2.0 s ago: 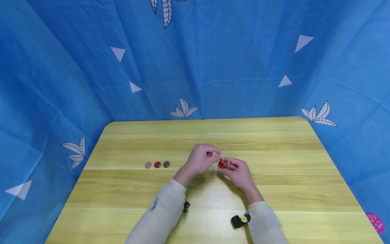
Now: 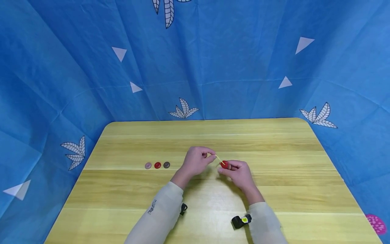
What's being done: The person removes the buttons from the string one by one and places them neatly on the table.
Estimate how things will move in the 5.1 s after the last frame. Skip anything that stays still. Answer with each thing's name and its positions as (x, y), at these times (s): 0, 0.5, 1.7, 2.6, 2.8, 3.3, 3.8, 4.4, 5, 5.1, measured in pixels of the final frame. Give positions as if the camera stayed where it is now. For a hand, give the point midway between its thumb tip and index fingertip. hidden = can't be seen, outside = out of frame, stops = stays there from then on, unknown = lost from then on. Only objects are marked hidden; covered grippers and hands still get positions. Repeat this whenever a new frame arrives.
yellow string: (219, 159) (218, 159) (220, 162) (219, 164) (219, 164) (220, 164) (222, 165) (215, 167) stops
red button: (225, 165) (223, 166) (226, 169) (224, 168) (224, 168) (222, 169) (221, 170) (220, 168) (212, 165) (210, 164)
left hand: (218, 156) (216, 156) (219, 159) (214, 163) (213, 164) (215, 162) (223, 169) (222, 170) (215, 165) (213, 165)
right hand: (220, 168) (222, 170) (230, 171) stops

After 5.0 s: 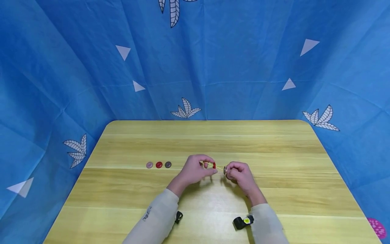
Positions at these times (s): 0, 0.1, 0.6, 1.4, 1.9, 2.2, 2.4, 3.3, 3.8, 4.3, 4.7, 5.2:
yellow string: (219, 167) (218, 167) (213, 166) (203, 164) (199, 165) (196, 165) (196, 165) (204, 175) stops
red button: (215, 165) (213, 165) (203, 162) (186, 159) (177, 159) (171, 160) (168, 160) (163, 164) (165, 171) stops
left hand: (217, 166) (215, 165) (206, 163) (190, 159) (180, 160) (175, 160) (172, 161) (167, 165) (169, 172) (170, 173) stops

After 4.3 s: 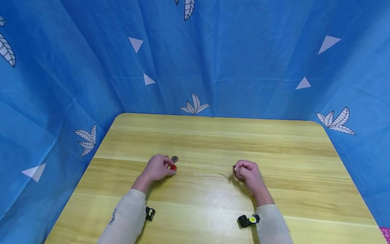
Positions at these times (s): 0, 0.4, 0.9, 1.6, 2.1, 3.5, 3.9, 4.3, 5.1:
yellow string: (210, 171) (211, 172) (211, 172) (218, 173) (229, 175) (227, 169) (226, 167) (231, 168) (219, 164)
dark gray button: (234, 169) (234, 169) (234, 169) (234, 169) (234, 169) (233, 169) (232, 169) (226, 166) (208, 160)
left hand: (177, 169) (177, 169) (179, 169) (211, 164) (229, 169) (230, 167) (235, 170) (230, 166) (212, 161)

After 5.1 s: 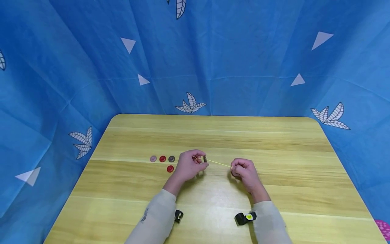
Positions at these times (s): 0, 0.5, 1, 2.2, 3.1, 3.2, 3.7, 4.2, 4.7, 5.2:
yellow string: (215, 163) (213, 162) (210, 162) (201, 162) (203, 165) (228, 174) (230, 176) stops
dark gray button: (205, 159) (199, 158) (193, 157) (171, 157) (165, 162) (165, 162) (162, 164) (160, 168) stops
left hand: (208, 160) (202, 159) (196, 158) (176, 157) (169, 158) (168, 159) (166, 164) (164, 168) stops

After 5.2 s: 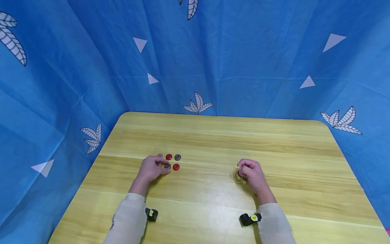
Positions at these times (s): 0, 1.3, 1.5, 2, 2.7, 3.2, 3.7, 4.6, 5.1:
left hand: (171, 166) (183, 152) (191, 149) (217, 155) (237, 167) (236, 165) (235, 163) stops
right hand: (241, 170) (242, 170) (242, 170) (242, 170) (242, 170) (239, 168) (238, 167) (233, 168) (233, 167)

